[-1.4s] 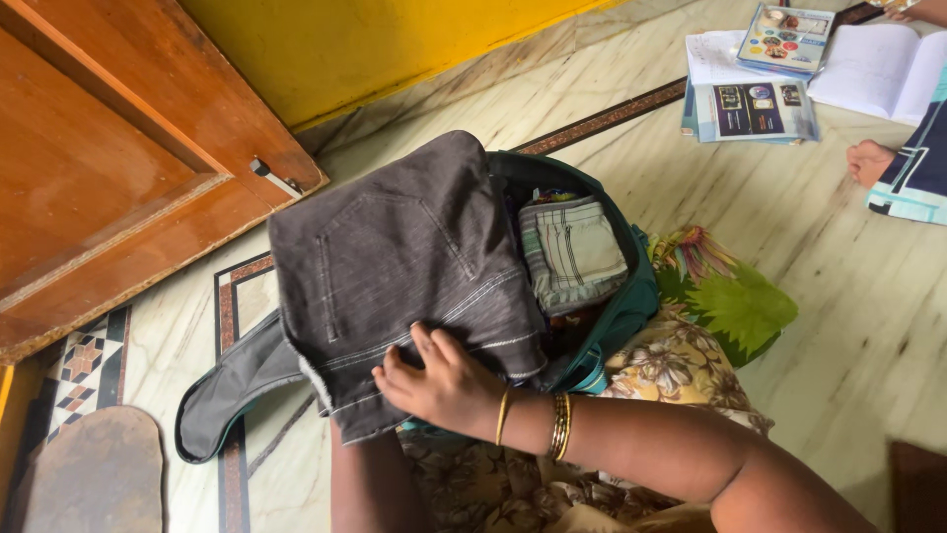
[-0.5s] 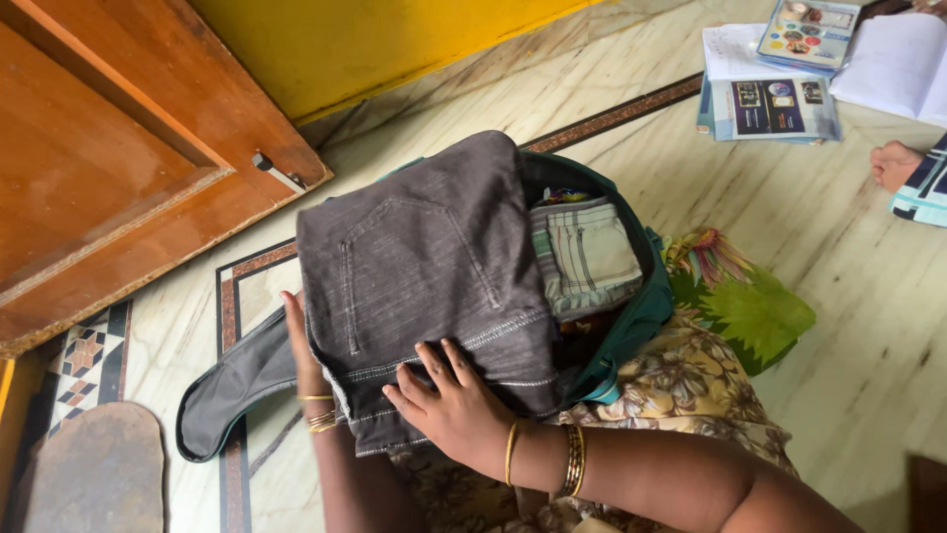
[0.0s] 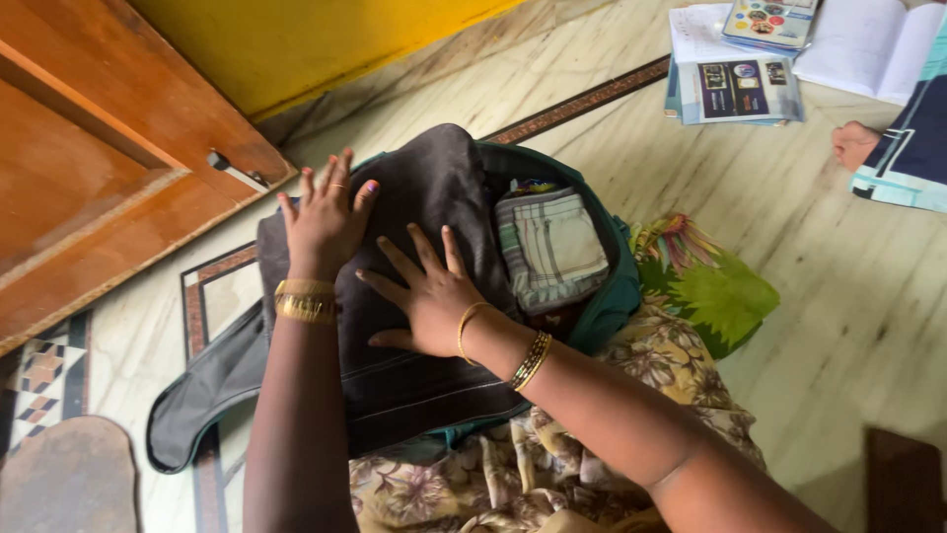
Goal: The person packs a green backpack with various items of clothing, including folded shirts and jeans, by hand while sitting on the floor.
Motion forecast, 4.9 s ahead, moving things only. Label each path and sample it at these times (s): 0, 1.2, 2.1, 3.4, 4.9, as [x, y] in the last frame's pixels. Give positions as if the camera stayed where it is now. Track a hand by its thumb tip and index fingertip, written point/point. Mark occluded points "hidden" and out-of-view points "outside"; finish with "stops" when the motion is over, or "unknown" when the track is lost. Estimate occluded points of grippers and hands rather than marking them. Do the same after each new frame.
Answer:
folded dark grey jeans: [402, 289] [408, 298] [407, 294] [402, 313] [390, 332]
green floral cloth: [707, 289] [707, 289] [707, 289] [717, 303] [681, 429]
teal green backpack: [503, 303] [519, 318] [501, 316] stops
left hand: [375, 188]/[341, 153] [382, 206]/[368, 181] [385, 201]/[361, 180] [453, 354]/[430, 305] [633, 461]/[612, 414]
right hand: [374, 342]/[363, 270] [605, 239]/[627, 226] [764, 310]/[817, 316] [700, 341]/[690, 317] [769, 437]/[756, 410]

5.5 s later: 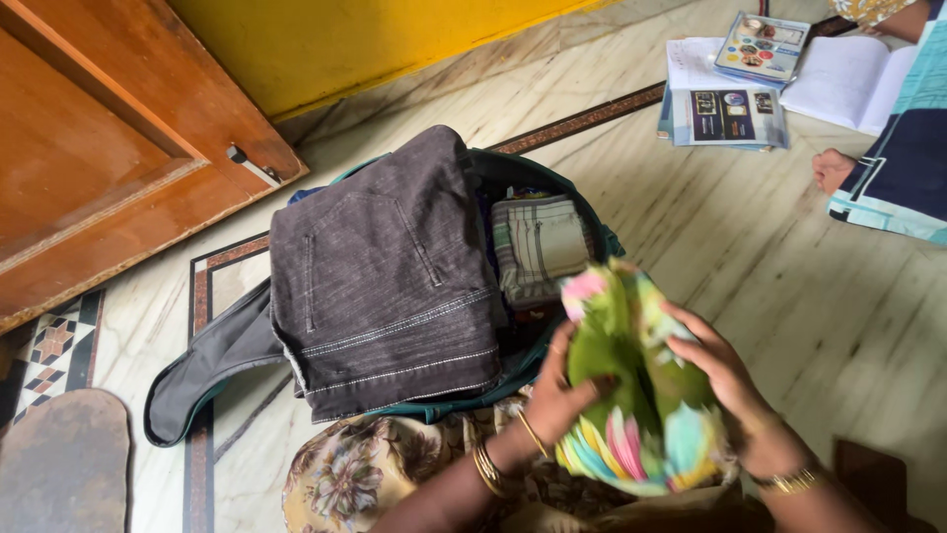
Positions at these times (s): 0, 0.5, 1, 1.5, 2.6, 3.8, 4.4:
folded dark grey jeans: [385, 281] [385, 281] [385, 281] [385, 281] [406, 264] [427, 322] [430, 330]
green floral cloth: [636, 382] [531, 224] [518, 238] [516, 250] [463, 207] stops
teal green backpack: [481, 293] [481, 293] [482, 294] [486, 295] [477, 264] [422, 215] [430, 212]
left hand: [605, 384]/[583, 323] [532, 290]/[497, 254] [573, 344]/[559, 301] [581, 352]/[576, 338] [225, 337]/[244, 316] [381, 256]/[383, 207] [375, 260]/[388, 214]
right hand: [672, 341]/[660, 304] [562, 237]/[565, 211] [539, 274]/[539, 206] [541, 313]/[513, 253] [294, 237]/[297, 213] [356, 181]/[341, 179] [339, 202]/[330, 191]

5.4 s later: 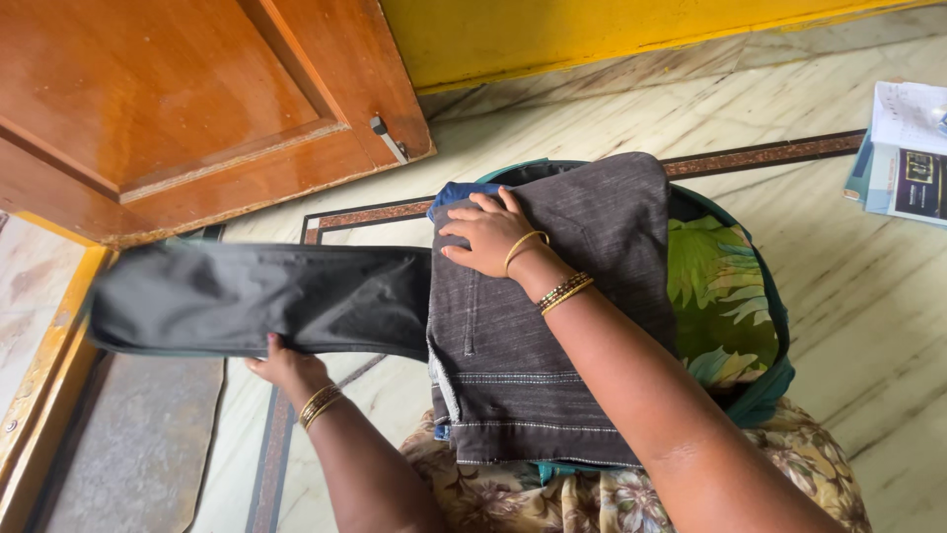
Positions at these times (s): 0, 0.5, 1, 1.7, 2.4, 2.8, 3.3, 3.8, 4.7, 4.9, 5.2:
folded dark grey jeans: [550, 311] [558, 317] [558, 311] [421, 399] [663, 322] [667, 322] [662, 332] [669, 326] [655, 335] [650, 337] [632, 335]
teal green backpack: [607, 318] [702, 359] [702, 359] [702, 359] [702, 359] [702, 359] [702, 359] [702, 359] [623, 313] [606, 319] [594, 321]
folded blue jeans: [459, 197] [459, 197] [459, 197] [459, 197] [459, 197] [459, 197] [459, 197] [459, 197] [459, 197] [459, 197] [477, 305]
left hand: [272, 334]/[246, 344] [369, 269]/[349, 259] [451, 282]/[429, 239] [395, 332]/[417, 318] [583, 243]/[549, 199] [580, 270]/[577, 229] [583, 271]/[573, 235] [602, 277]/[575, 227] [673, 207]/[640, 198] [647, 196]/[615, 191] [554, 183]/[537, 191]
right hand: [446, 252]/[445, 235] [597, 171]/[618, 140] [632, 202]/[653, 159] outside/[609, 515] [737, 235]/[753, 231] [732, 240]/[751, 220] [727, 240]/[738, 227] [732, 236]/[733, 229] [704, 236]/[716, 235] [693, 234]/[710, 246] [695, 230]/[711, 249]

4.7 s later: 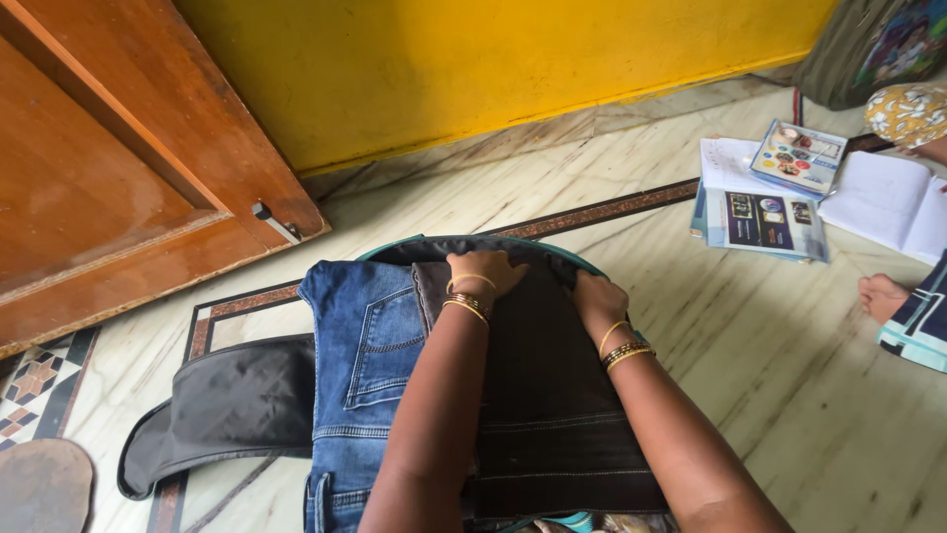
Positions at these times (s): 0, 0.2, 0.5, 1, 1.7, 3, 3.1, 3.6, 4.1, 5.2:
folded dark grey jeans: [540, 388] [536, 391] [529, 389] [514, 397] [546, 368] [541, 353] [540, 367] [541, 393] [541, 393] [547, 388]
teal green backpack: [496, 378] [487, 384] [486, 384] [468, 383] [488, 365] [480, 382] [480, 382] [479, 388] [477, 395] [490, 405]
folded blue jeans: [370, 388] [370, 388] [348, 400] [398, 421] [418, 401] [416, 408] [415, 407] [380, 426] [382, 408] [395, 419]
left hand: [528, 268]/[502, 262] [505, 261]/[481, 258] [420, 260]/[411, 267] [396, 289]/[379, 296] [363, 301]/[372, 296] [352, 364]/[344, 340] [355, 398]/[348, 372] outside/[354, 508] [343, 519]/[334, 530] outside/[611, 523]
right hand: [568, 285]/[579, 282] [560, 285]/[578, 292] [563, 280]/[581, 294] [418, 318]/[414, 276] [444, 304]/[440, 284] [430, 298]/[432, 286] [425, 318]/[427, 297] outside/[324, 528] [411, 505]/[359, 503] [650, 502]/[667, 478]

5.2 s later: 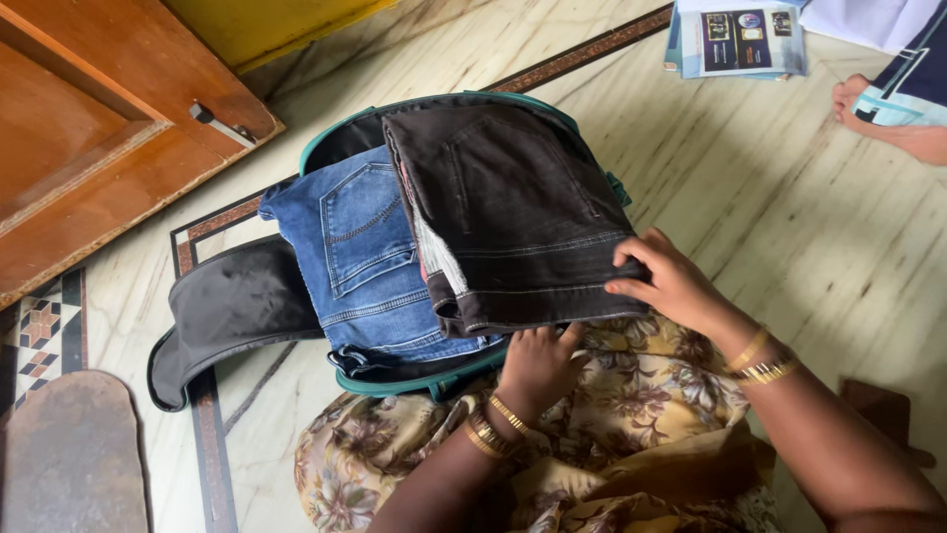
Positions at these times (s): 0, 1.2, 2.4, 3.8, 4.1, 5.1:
folded dark grey jeans: [511, 219] [488, 217] [501, 261] stops
teal green backpack: [462, 249] [465, 245] [463, 225] [428, 189] [423, 192] [457, 237]
folded blue jeans: [370, 269] [370, 269] [354, 256] [403, 329] [380, 312] [325, 340]
left hand: [585, 364]/[579, 322] [625, 320]/[609, 309] [213, 315]/[234, 321] [370, 242]/[373, 193] [287, 233]/[249, 189] [457, 278]/[417, 218]
right hand: [608, 291]/[622, 269] [574, 243]/[542, 225] [279, 216]/[264, 180] [343, 244]/[348, 236] [355, 256]/[363, 247] [463, 175]/[477, 129]

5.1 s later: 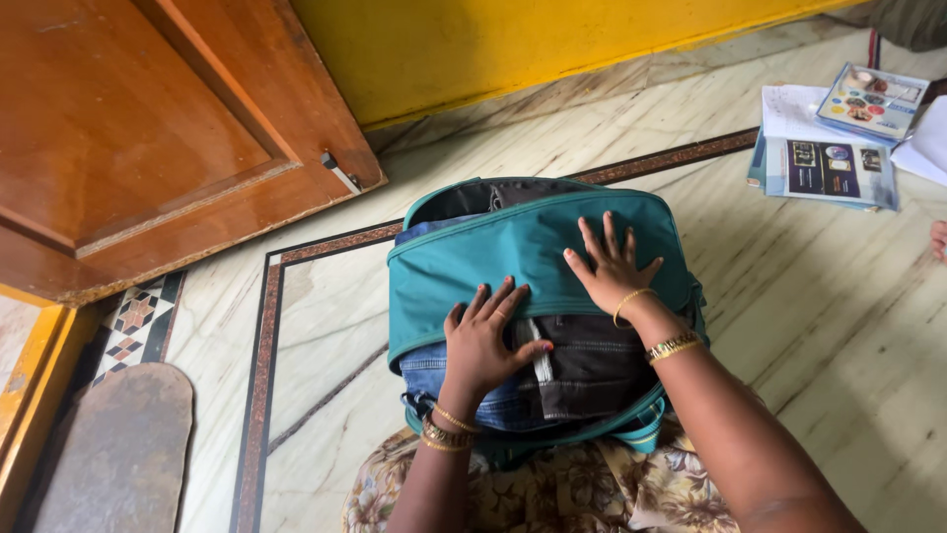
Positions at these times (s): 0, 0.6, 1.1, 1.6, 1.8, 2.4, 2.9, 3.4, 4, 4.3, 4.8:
left hand: [551, 347]/[524, 285] [523, 327]/[508, 285] [522, 349]/[501, 297] [560, 347]/[554, 308] [564, 348]/[559, 311] [492, 212]/[492, 190] [492, 196]/[486, 185] [491, 217]/[489, 219] [501, 215]/[496, 213] [522, 218]/[498, 209] [540, 238]/[506, 207]
right hand: [566, 255]/[583, 218] [568, 249]/[581, 219] [557, 455]/[559, 425] [561, 439]/[549, 434] [562, 427]/[553, 426] [515, 230]/[522, 194] [500, 239]/[510, 217] [500, 248]/[511, 229] [512, 215]/[511, 205] [515, 235]/[512, 211] [545, 454]/[530, 424]

